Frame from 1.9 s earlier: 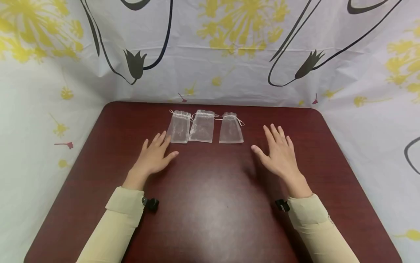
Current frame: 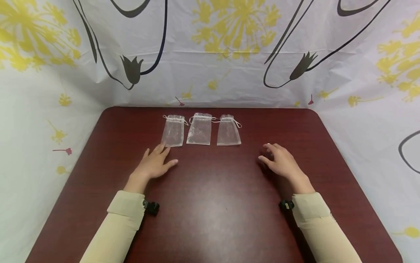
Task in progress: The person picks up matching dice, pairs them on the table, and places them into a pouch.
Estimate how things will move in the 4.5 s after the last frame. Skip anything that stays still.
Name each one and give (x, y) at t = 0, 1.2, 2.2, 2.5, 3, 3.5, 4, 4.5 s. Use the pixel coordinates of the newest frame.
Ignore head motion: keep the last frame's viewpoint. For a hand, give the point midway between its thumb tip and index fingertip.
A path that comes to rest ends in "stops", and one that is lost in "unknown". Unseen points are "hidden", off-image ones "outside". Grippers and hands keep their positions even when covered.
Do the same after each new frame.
white die: hidden (261, 157) (238, 153) (222, 157) (204, 171) (203, 174) stops
right hand: (265, 153) (264, 158) (241, 154) (225, 158) (206, 173) (205, 178) (218, 164) (244, 150)

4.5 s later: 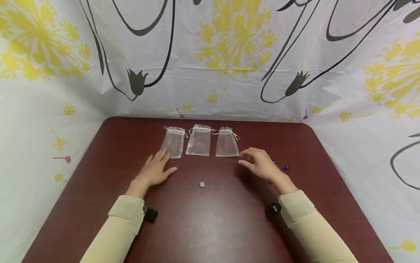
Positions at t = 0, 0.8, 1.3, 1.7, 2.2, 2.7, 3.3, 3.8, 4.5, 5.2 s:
white die: (265, 157) (265, 157) (265, 157) (266, 157) (266, 158) (265, 156) (260, 153) (251, 158) (231, 167) (221, 180)
right hand: (242, 160) (262, 152) (267, 152) (267, 157) (267, 158) (266, 157) (260, 154) (252, 159) (233, 168) (222, 183)

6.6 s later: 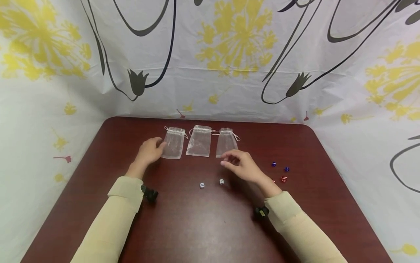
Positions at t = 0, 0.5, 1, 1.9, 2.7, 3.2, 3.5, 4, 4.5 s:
sheer white drawstring pouch: (173, 143) (173, 143) (173, 145) (188, 150) (197, 158) (195, 158) (195, 160) (197, 159) (192, 156)
left hand: (166, 140) (169, 139) (171, 139) (183, 143) (193, 152) (194, 151) (197, 152) (194, 152) (187, 151)
right hand: (225, 161) (223, 156) (224, 158) (222, 156) (212, 155) (209, 155) (208, 156) (211, 154) (209, 158)

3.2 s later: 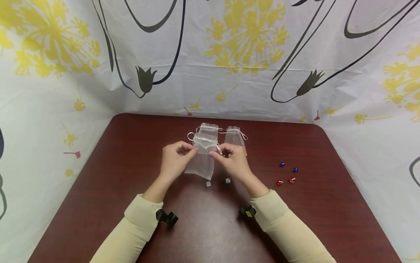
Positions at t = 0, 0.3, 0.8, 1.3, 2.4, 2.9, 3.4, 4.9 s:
white die: (208, 183) (208, 183) (208, 183) (208, 183) (208, 183) (208, 184) (208, 184) (203, 140)
sheer white drawstring pouch: (201, 157) (202, 159) (204, 158) (199, 156) (194, 155) (187, 151) (184, 152) (193, 156)
left hand: (201, 150) (204, 151) (201, 151) (194, 150) (189, 150) (182, 145) (179, 145) (191, 148)
right hand: (216, 154) (215, 155) (218, 154) (216, 158) (210, 177) (209, 182) (209, 187) (204, 143)

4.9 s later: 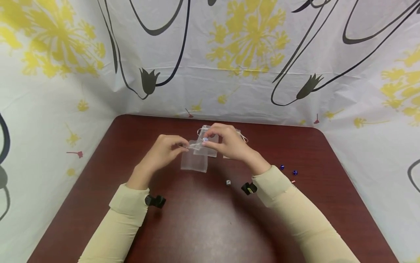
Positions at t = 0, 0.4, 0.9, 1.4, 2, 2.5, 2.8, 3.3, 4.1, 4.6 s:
white die: (205, 140) (197, 143) (198, 167) (197, 165) (197, 166) (197, 167) (197, 169) (198, 170) (201, 170) (205, 171)
white die: (228, 183) (228, 183) (228, 183) (228, 183) (228, 183) (228, 183) (229, 183) (229, 181) (230, 145) (217, 143)
sheer white drawstring pouch: (195, 156) (200, 157) (196, 156) (195, 154) (194, 155) (194, 156) (195, 157) (195, 158) (199, 158) (203, 160)
left hand: (193, 148) (198, 149) (196, 150) (194, 148) (193, 149) (193, 150) (194, 150) (195, 152) (198, 152) (203, 153)
right hand: (207, 143) (202, 145) (211, 144) (229, 149) (232, 164) (230, 179) (230, 186) (230, 182) (231, 147) (218, 145)

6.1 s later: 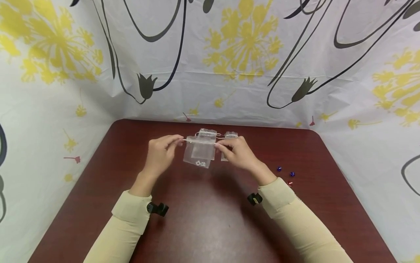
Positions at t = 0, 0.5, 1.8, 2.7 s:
white die: (203, 164) (199, 165) (174, 160) hidden
white die: (198, 163) (195, 163) (170, 160) hidden
sheer white drawstring pouch: (199, 151) (193, 152) (171, 150) hidden
left hand: (185, 138) (167, 139) (152, 130) unknown
right hand: (219, 148) (219, 145) (190, 129) unknown

